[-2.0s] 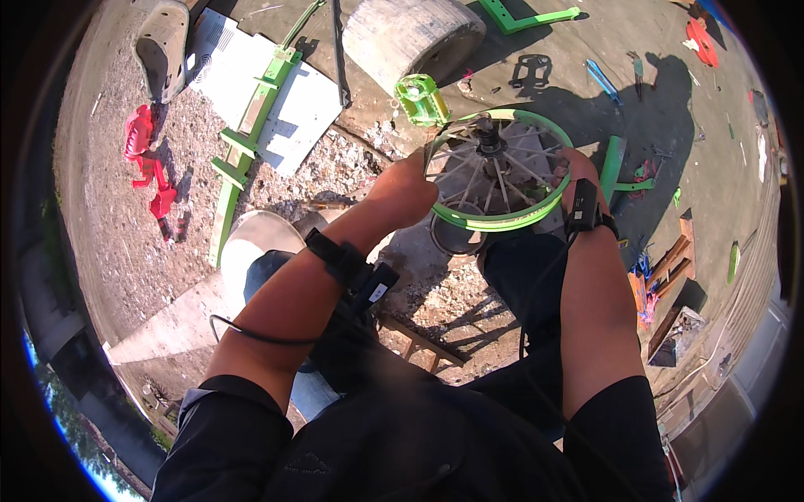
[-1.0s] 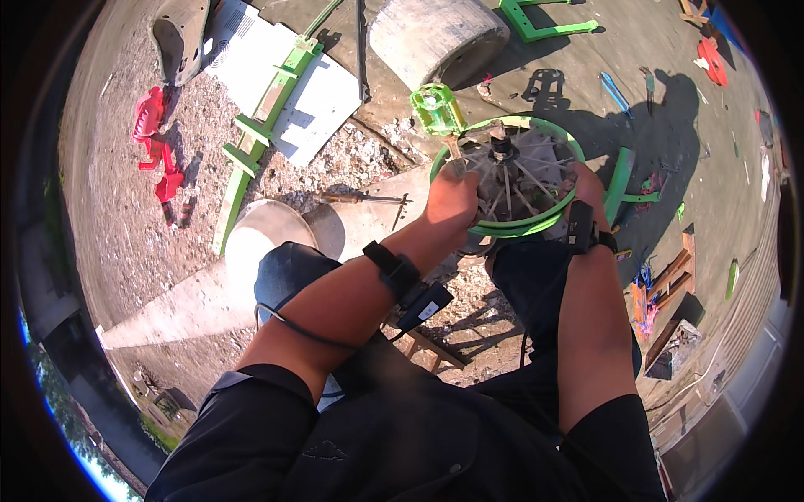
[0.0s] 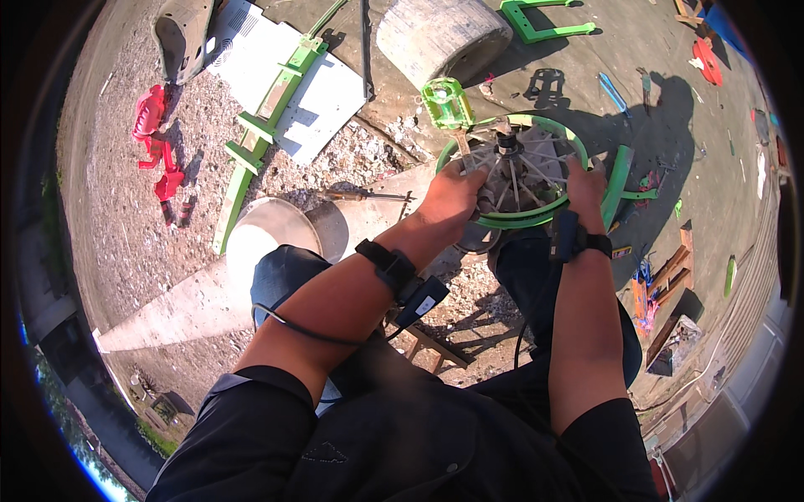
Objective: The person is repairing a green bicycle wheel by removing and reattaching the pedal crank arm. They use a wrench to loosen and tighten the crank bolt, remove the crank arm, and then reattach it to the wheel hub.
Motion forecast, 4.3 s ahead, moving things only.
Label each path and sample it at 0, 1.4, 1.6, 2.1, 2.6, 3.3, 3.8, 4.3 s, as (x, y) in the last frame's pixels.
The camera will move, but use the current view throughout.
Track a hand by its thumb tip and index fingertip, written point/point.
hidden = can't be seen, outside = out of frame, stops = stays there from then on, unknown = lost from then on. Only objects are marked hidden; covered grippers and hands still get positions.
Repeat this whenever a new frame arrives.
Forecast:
green spoked wheel with crank and pedal: (513, 167) (519, 176) (517, 177) (517, 191) (531, 183) (534, 166) (533, 172) (522, 172)
metal open-end wrench: (467, 157) (499, 187) (495, 195) (493, 206) (477, 185) (376, 82) (341, 89) (354, 120)
left hand: (482, 172)/(484, 176) (504, 213)/(505, 196) (491, 228)/(497, 203) (481, 240)/(488, 218) (464, 216)/(478, 160) (353, 124)/(360, 89) (339, 117)/(343, 88) (387, 128)/(393, 135)
right hand: (568, 155)/(590, 155) (543, 157)/(549, 142) (546, 170)/(553, 155) (548, 194)/(541, 174) (572, 173)/(561, 155) (618, 141)/(601, 104) (629, 137)/(603, 122) (638, 138)/(614, 128)

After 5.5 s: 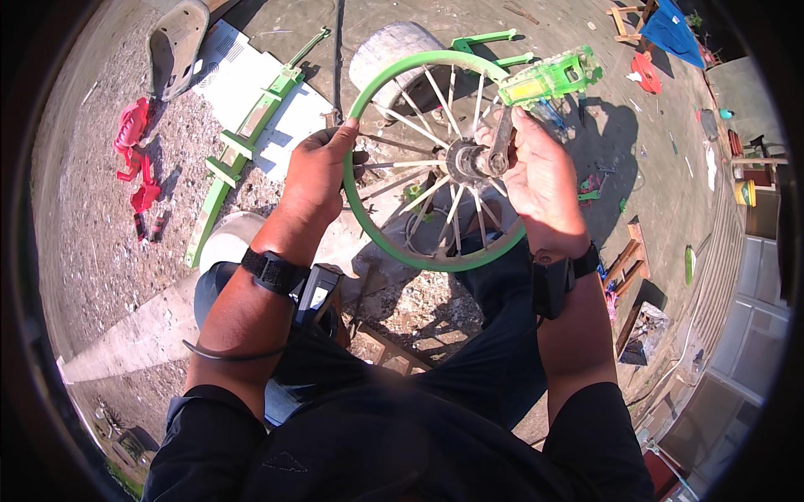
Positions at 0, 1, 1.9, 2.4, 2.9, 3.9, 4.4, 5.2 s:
green spoked wheel with crank and pedal: (446, 161) (445, 159) (445, 155) (444, 146) (443, 143) (434, 141) (438, 141) (442, 141)
metal open-end wrench: (333, 124) (327, 130) (327, 126) (316, 121) (327, 114) (332, 105) stops
left hand: (352, 119)/(358, 138) (349, 129)/(358, 142) (350, 126)/(357, 140) (357, 128)/(351, 132) (370, 134)/(357, 132) (391, 150)/(368, 142) stops
right hand: (525, 111)/(500, 113) (508, 115)/(488, 110) (524, 113)/(501, 99) (528, 123)/(518, 111) (545, 111)/(525, 115) (554, 103)/(535, 110) stops

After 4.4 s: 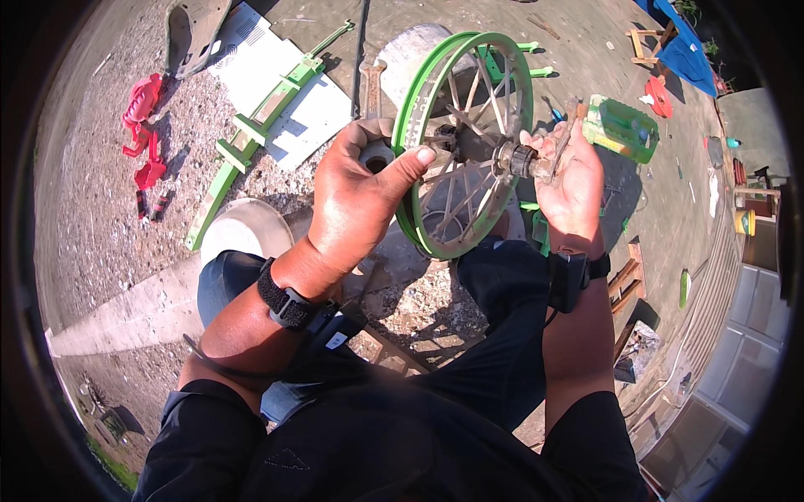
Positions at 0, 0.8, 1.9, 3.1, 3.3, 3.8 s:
green spoked wheel with crank and pedal: (469, 147) (472, 148) (480, 148) (482, 149) stops
metal open-end wrench: (373, 99) (372, 102) (374, 121) (377, 126) stops
right hand: (579, 124)/(562, 129) (578, 125)/(564, 128) (577, 126)/(564, 97) stops

